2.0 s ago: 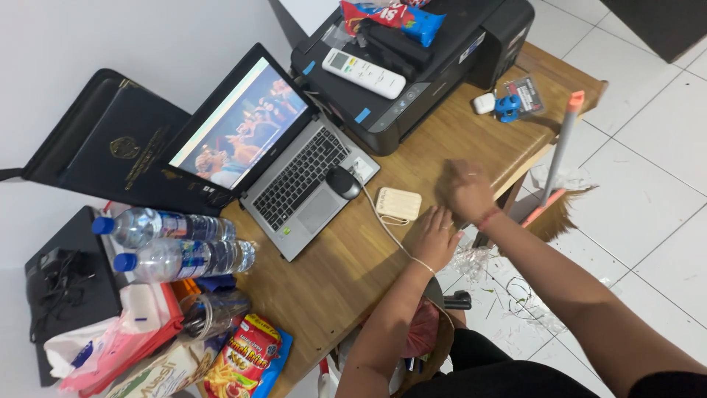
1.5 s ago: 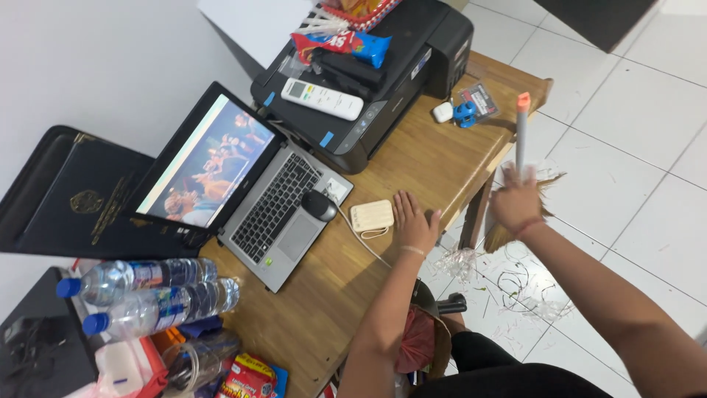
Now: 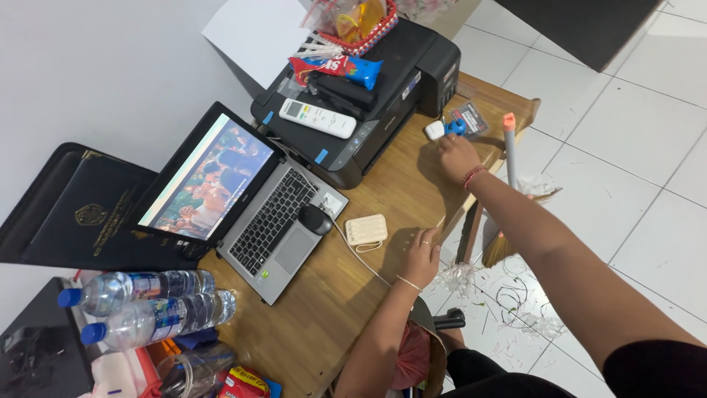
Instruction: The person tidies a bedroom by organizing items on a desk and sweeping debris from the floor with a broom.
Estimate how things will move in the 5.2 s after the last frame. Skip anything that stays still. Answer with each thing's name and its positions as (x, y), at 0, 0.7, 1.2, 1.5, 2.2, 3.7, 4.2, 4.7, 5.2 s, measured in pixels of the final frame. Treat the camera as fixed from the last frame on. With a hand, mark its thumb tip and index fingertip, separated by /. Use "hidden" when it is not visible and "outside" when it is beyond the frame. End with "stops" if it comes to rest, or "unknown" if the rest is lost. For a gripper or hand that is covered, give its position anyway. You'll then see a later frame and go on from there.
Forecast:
woven basket with tied plastic bags: (418, 356) (418, 356) (418, 356) (418, 356) (418, 356) (418, 356) (418, 356) (418, 356) (385, 360)
left hand: (437, 246)/(438, 227) (421, 258)/(419, 241) (424, 256)/(422, 239) (430, 257)/(428, 240) (437, 267)/(434, 268) (348, 371)/(358, 375) outside outside outside
right hand: (439, 153)/(439, 150) (429, 157)/(425, 150) (432, 193)/(426, 182) (435, 197)/(434, 198) (501, 242)/(504, 243) (428, 314)/(440, 324) (433, 367)/(436, 367) (445, 372)/(438, 361) (420, 326)/(420, 318)

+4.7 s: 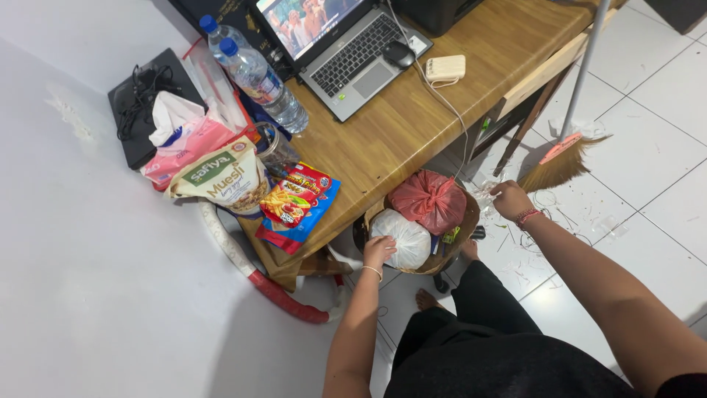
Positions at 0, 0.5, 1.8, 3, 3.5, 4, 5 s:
woven basket with tied plastic bags: (420, 222) (421, 225) (557, 145) (504, 63) (503, 67) (517, 55) (524, 50)
left hand: (392, 235)/(393, 233) (381, 261)/(378, 262) (470, 151)/(469, 159) (448, 83)/(446, 84) (450, 91)/(447, 93) (458, 77)/(461, 90) (460, 82)/(466, 91)
right hand: (496, 199)/(490, 194) (471, 182)/(470, 180) (664, 132)/(648, 139) (580, 7)/(571, 13) outside outside outside

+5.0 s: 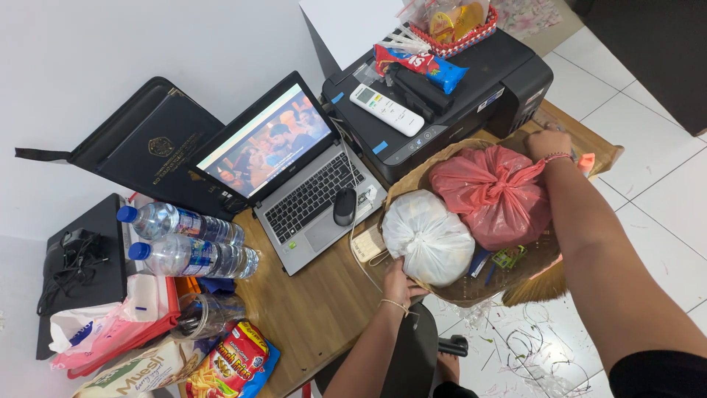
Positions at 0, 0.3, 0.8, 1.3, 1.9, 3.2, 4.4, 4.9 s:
cream power bank: (368, 244) (368, 244) (368, 244) (368, 244) (359, 252) (345, 378) outside (301, 347)
woven basket with tied plastic bags: (473, 221) (474, 221) (476, 217) (488, 208) (479, 207) stops
white charging cable: (352, 230) (352, 230) (352, 230) (352, 230) (352, 270) (306, 301) (398, 243) (388, 278)
left hand: (400, 255)/(410, 258) (401, 253)/(411, 256) (403, 252)/(415, 249) (412, 241)/(419, 241) (366, 277)/(373, 283) (353, 363)/(347, 347) outside/(352, 383) (302, 334)/(292, 325)
right hand: (532, 142)/(536, 147) (545, 136)/(544, 136) (532, 127)/(546, 121) (557, 114)/(549, 115) (381, 260)/(373, 254) (311, 334)/(328, 314) (447, 286)/(449, 279) (301, 352)/(320, 318)

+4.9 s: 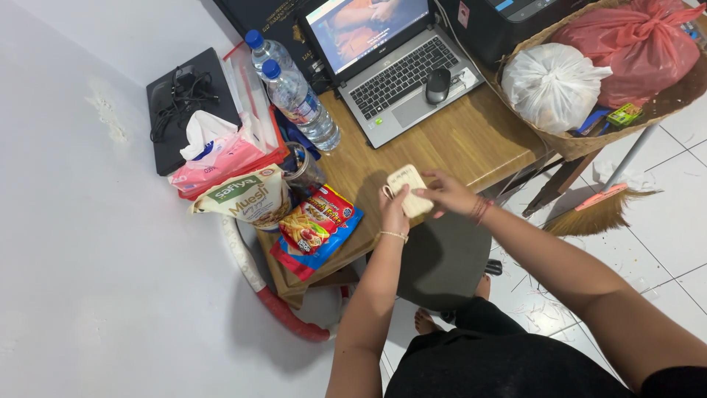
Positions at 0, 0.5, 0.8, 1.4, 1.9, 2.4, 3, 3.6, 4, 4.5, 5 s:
cream power bank: (410, 191) (515, 95) outside outside outside outside outside outside outside hidden hidden
broom with grey and orange handle: (632, 153) (632, 153) (632, 153) (632, 153) (632, 153) (632, 153) (632, 153) (674, 132) (698, 166) outside (616, 338)
left hand: (410, 182)/(394, 180) (461, 146)/(446, 135) (498, 121)/(482, 110) (502, 84)/(486, 80) (543, 47)/(526, 41) (545, 63)/(544, 62) (526, 96)/(525, 99) (558, 94)/(555, 98) (554, 121)/(556, 124) (542, 252)/(542, 255) (607, 365)/(574, 303)
right hand: (415, 190)/(424, 174) (526, 97)/(530, 101) outside outside outside outside (699, 58)/(692, 57) (697, 49)/outside outside outside (639, 352)/(645, 357)

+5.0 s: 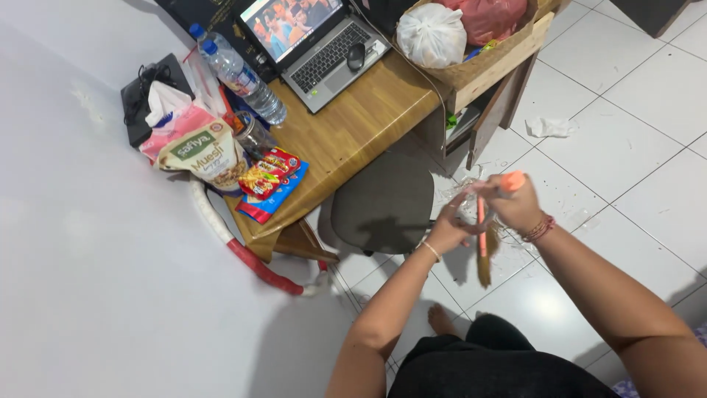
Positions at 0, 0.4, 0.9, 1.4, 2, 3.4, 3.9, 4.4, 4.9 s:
broom with grey and orange handle: (486, 205) (514, 250) (529, 288) (468, 321) (428, 314) (527, 349) (606, 300) (618, 272) (580, 280)
pile of string and plastic scraps: (519, 238) (519, 238) (519, 238) (519, 238) (519, 238) (519, 238) (548, 223) (557, 191) (557, 191)
left hand: (486, 229)/(464, 195) (506, 249)/(500, 245) (499, 268)/(486, 247) (428, 327)/(415, 323) (397, 365)/(389, 361) (449, 308)/(440, 303) (452, 283)/(442, 277) (516, 243)/(505, 235) (528, 230)/(521, 232)
right hand: (479, 191)/(484, 194) (576, 211)/(531, 233) (539, 299)/(543, 306) (492, 318)/(493, 316) (466, 317)/(472, 316) (562, 374)/(566, 389) (606, 323)/(612, 339) (610, 303)/(614, 310) (579, 320)/(582, 323)

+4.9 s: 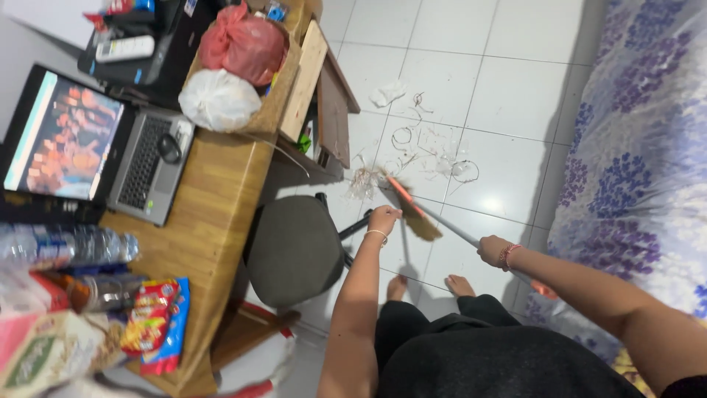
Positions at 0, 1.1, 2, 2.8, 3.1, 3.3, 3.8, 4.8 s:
broom with grey and orange handle: (455, 230) (439, 281) (522, 267) (591, 218) (528, 156) (558, 128) (557, 83) (555, 14)
left hand: (401, 211)/(399, 215) (420, 265)/(420, 257) (481, 249)/(473, 250) (495, 203)/(490, 207) (487, 150)/(480, 154) (486, 124)/(480, 129) (497, 89)/(492, 95) (505, 73)/(498, 82)
right hand: (479, 254)/(484, 254) (429, 302)/(426, 303) (530, 315)/(532, 310) (587, 263)/(589, 263) (533, 177)/(531, 183) (576, 156)/(578, 157) (564, 94)/(567, 107) (582, 35)/(579, 39)

